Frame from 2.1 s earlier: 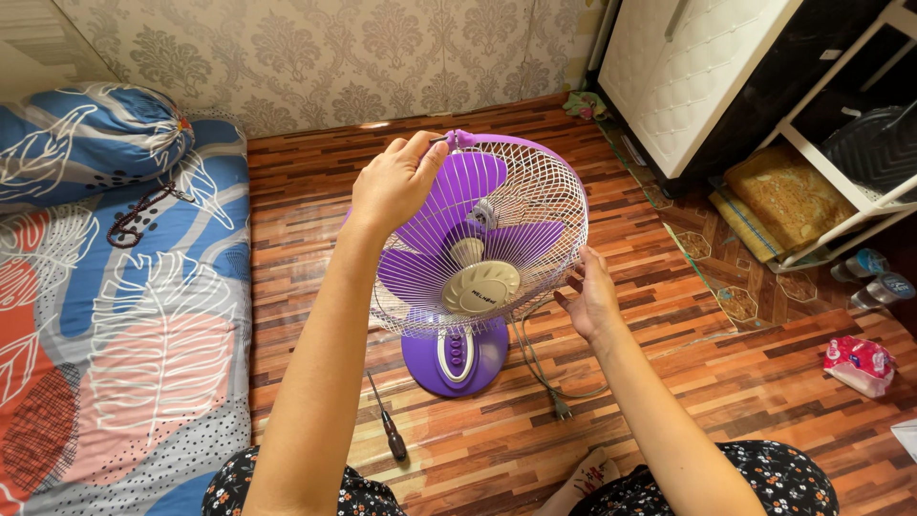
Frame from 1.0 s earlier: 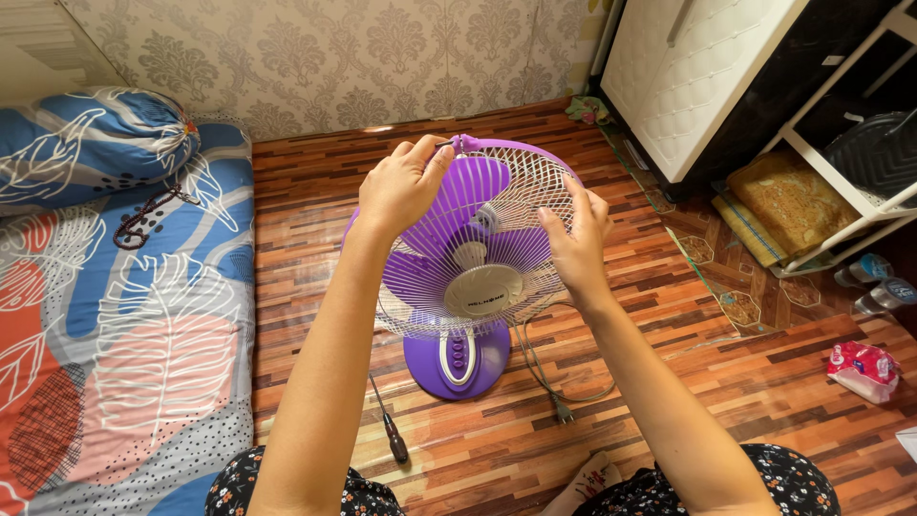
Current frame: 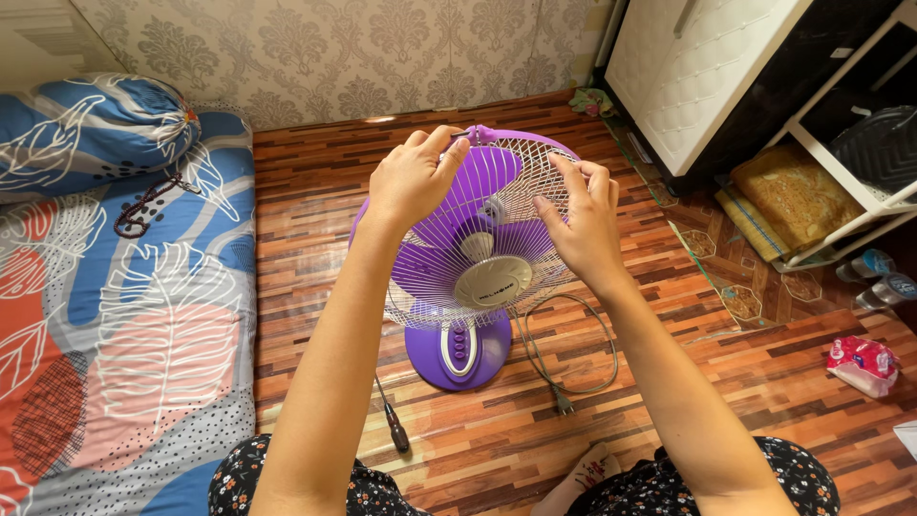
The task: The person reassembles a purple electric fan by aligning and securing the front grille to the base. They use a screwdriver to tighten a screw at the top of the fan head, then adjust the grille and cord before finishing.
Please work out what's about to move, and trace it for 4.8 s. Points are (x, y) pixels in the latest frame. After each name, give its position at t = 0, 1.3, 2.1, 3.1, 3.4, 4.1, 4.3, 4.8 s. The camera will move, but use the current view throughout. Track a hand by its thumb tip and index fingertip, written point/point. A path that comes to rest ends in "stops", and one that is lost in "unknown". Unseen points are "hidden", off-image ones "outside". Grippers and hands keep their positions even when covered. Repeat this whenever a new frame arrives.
purple electric fan: (471, 254) (470, 249) (466, 250) (460, 252) (459, 253) (459, 255) (457, 255) (449, 246)
left hand: (466, 144)/(455, 136) (477, 147)/(454, 130) (462, 146)/(448, 127) (356, 200)/(358, 181) (352, 196)/(357, 181) (347, 211)/(351, 199) (346, 211)/(350, 201) (329, 265)/(340, 256)
right hand: (535, 202)/(551, 159) (551, 202)/(574, 169) (555, 210)/(581, 173) (589, 223)/(575, 219) (587, 226)/(574, 220) (588, 221)/(573, 220) (587, 222)/(573, 219) (594, 257)/(578, 251)

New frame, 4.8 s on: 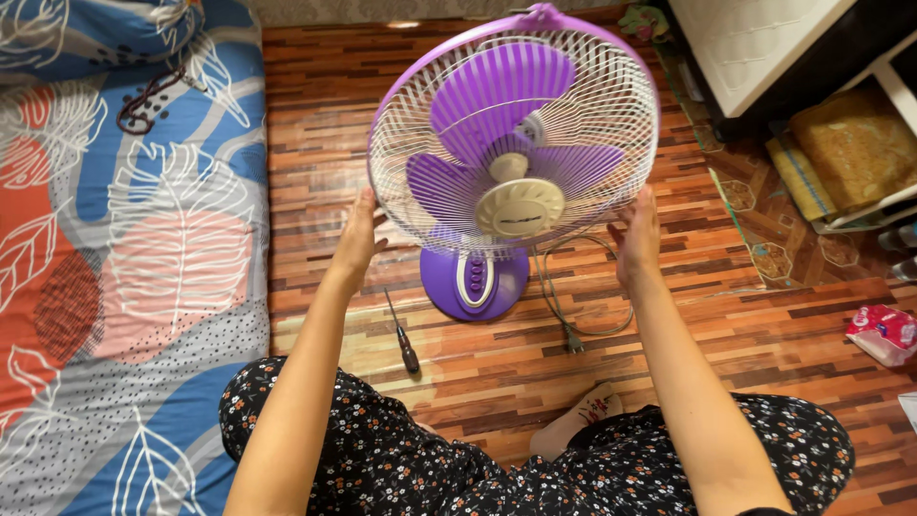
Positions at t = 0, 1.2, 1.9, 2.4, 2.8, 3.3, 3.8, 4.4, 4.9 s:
purple electric fan: (507, 166) (459, 171) (459, 171) (459, 171) (459, 171) (465, 168) (463, 167) (473, 176) (475, 174)
dark-handled screwdriver: (401, 335) (370, 318) (375, 329) (415, 301) (484, 246) (676, 33) outside outside outside
left hand: (366, 189)/(373, 183) (313, 236)/(348, 238) (312, 231)/(349, 234) (304, 234)/(329, 228) (305, 151)/(305, 126) outside (469, 30)/(450, 19) (483, 52)/(465, 42) (495, 54)/(476, 39)
right hand: (649, 192)/(627, 187) (397, 380)/(394, 355) (410, 375)/(408, 366) (458, 320)/(460, 308) (540, 251)/(530, 236) (697, 82)/(695, 58) (722, 13)/(723, 2) (707, 5)/outside (730, 9)/outside

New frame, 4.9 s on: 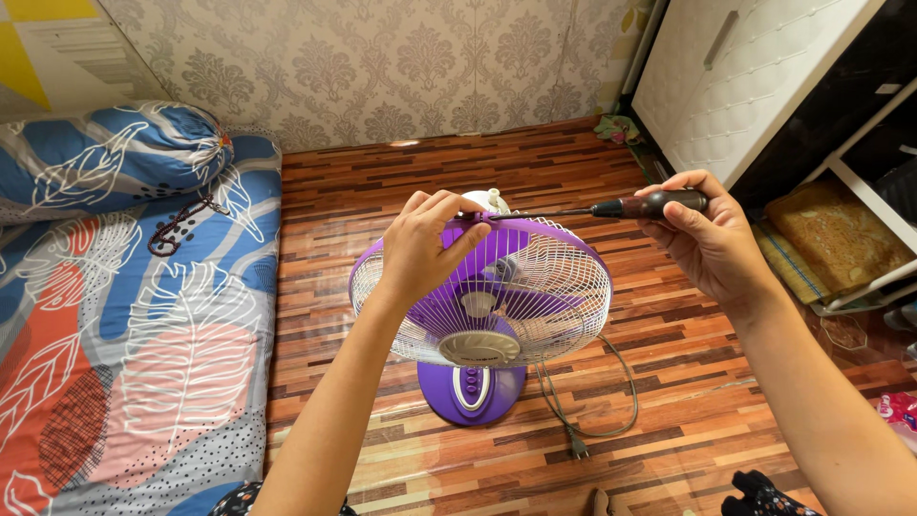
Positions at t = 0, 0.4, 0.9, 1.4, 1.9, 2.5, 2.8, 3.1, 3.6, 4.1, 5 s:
dark-handled screwdriver: (600, 209) (604, 212) (603, 223) (605, 224) (604, 226) (609, 217) (610, 221) (609, 229) (613, 230) (613, 239) (618, 235)
right hand: (672, 203)/(672, 189) (676, 205)/(675, 191) (671, 231)/(677, 209) (667, 244)/(679, 224) (669, 218)/(653, 215) (663, 233)/(666, 209) (665, 235)/(663, 211) (660, 229)/(654, 226) (669, 252)/(670, 231) (664, 251)/(655, 233) (672, 256)/(677, 218)

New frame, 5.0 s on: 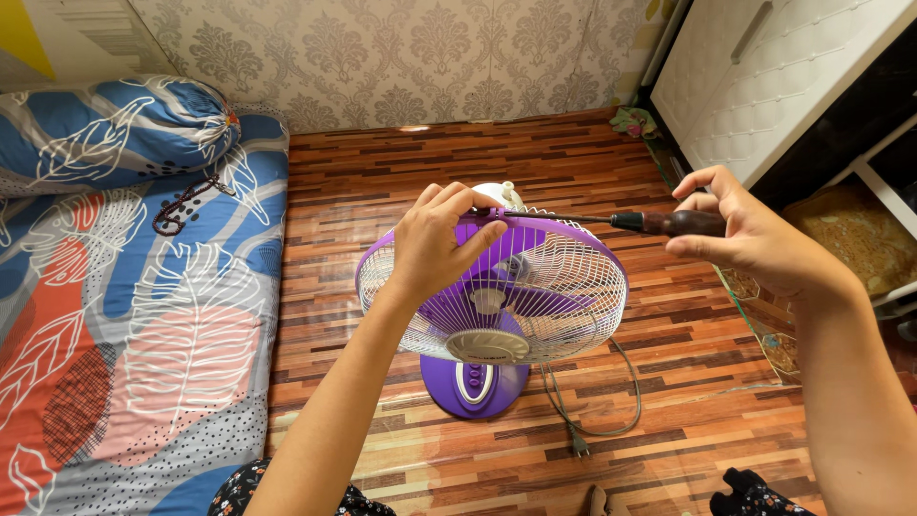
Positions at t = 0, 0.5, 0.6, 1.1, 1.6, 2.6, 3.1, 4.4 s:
purple electric fan: (487, 301) (486, 302) (486, 302) (487, 304) (482, 306) (484, 324) stops
dark-handled screwdriver: (619, 219) (611, 225) (612, 224) (613, 237) (621, 234) (623, 251) (627, 256) (630, 262)
left hand: (505, 228)/(492, 212) (500, 232)/(487, 216) (496, 233)/(484, 216) (496, 239)/(485, 223) (502, 238)/(491, 223) (502, 263)/(500, 244) stops
right hand: (674, 240)/(678, 201) (676, 231)/(661, 227) (677, 237)/(663, 221) (676, 239)/(659, 244) (684, 257)/(671, 234) (670, 268)/(657, 244) (674, 282)/(668, 253) (670, 276)/(658, 266)

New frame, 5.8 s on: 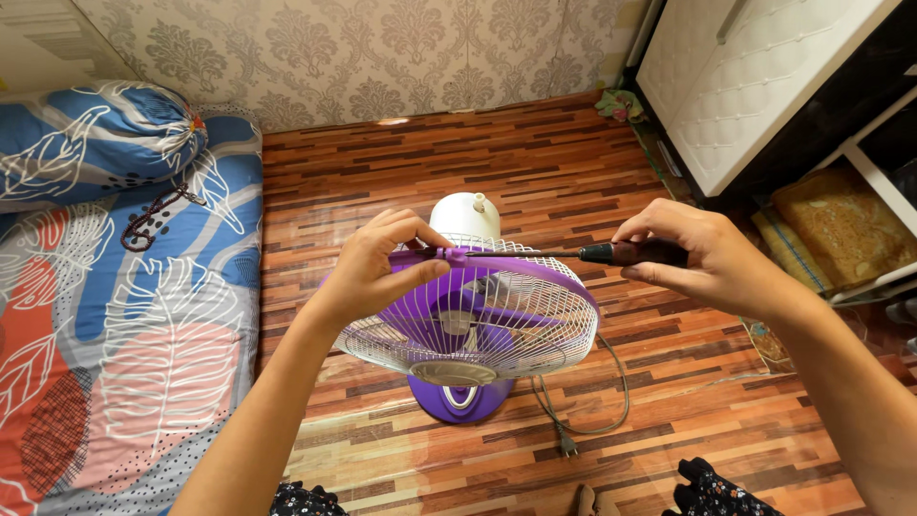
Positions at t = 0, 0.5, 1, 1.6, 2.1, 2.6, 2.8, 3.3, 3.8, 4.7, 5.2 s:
purple electric fan: (461, 315) (471, 303) (483, 291) (477, 293) (473, 308) (465, 314) (467, 315) (472, 316) (480, 315) stops
dark-handled screwdriver: (587, 252) (573, 256) (582, 255) (594, 257) (597, 257) (595, 261) (597, 253) (596, 255) (606, 242) (614, 254) (616, 261)
left hand: (449, 270)/(445, 251) (450, 275)/(446, 253) (457, 272)/(452, 249) (465, 275)/(460, 254) (473, 276)/(467, 256) (472, 274)/(466, 252) (476, 273)/(470, 252) (478, 275)/(471, 254) (487, 270)/(479, 248) (491, 269)/(475, 246) (494, 268)/(479, 250)
right hand: (634, 272)/(620, 241) (621, 273)/(607, 243) (634, 273)/(620, 244) (651, 270)/(638, 250) (649, 275)/(644, 257) (639, 292)/(635, 259) (651, 269)/(643, 249) (634, 282)/(632, 247) (646, 259)/(641, 240) (660, 275)/(662, 253) (656, 280)/(657, 264)

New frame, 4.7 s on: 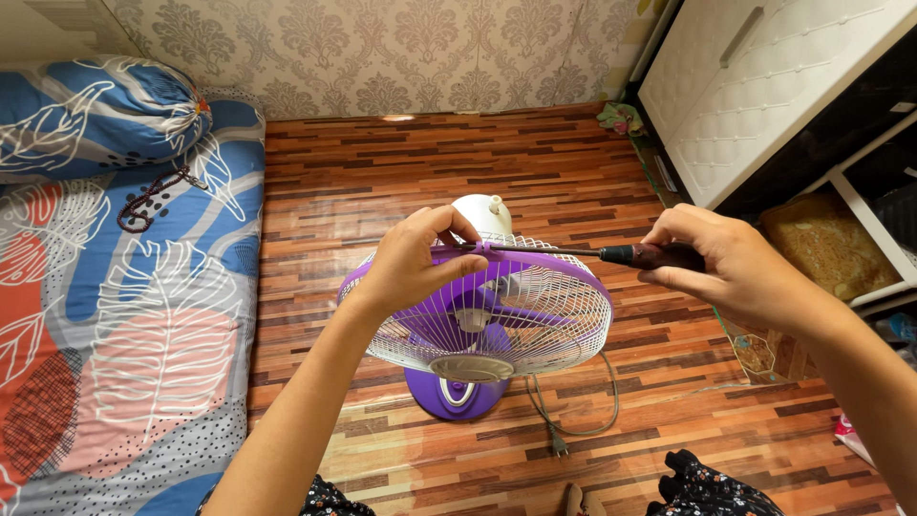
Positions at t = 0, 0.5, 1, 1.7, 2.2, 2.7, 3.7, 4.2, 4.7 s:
purple electric fan: (471, 312) (473, 315) (476, 317) (465, 309) (456, 290) (456, 290) (445, 280) (445, 272) (438, 275)
dark-handled screwdriver: (606, 254) (606, 261) (612, 262) (615, 221) (560, 198) (570, 190) (584, 190) (584, 183) (566, 174)
left hand: (486, 264)/(470, 241) (489, 264)/(474, 244) (495, 268)/(477, 250) (487, 251)/(481, 234) (479, 220)/(471, 206) (481, 222)/(473, 205) (467, 209)/(451, 189) (405, 197)/(400, 179) (393, 198)/(390, 183)
right hand: (650, 276)/(652, 255) (644, 280)/(645, 265) (655, 280)/(652, 262) (630, 262)/(632, 249) (557, 238)/(571, 230) (565, 231)/(576, 228) (567, 217)/(570, 216) (555, 216)/(571, 207) (537, 214)/(552, 205)

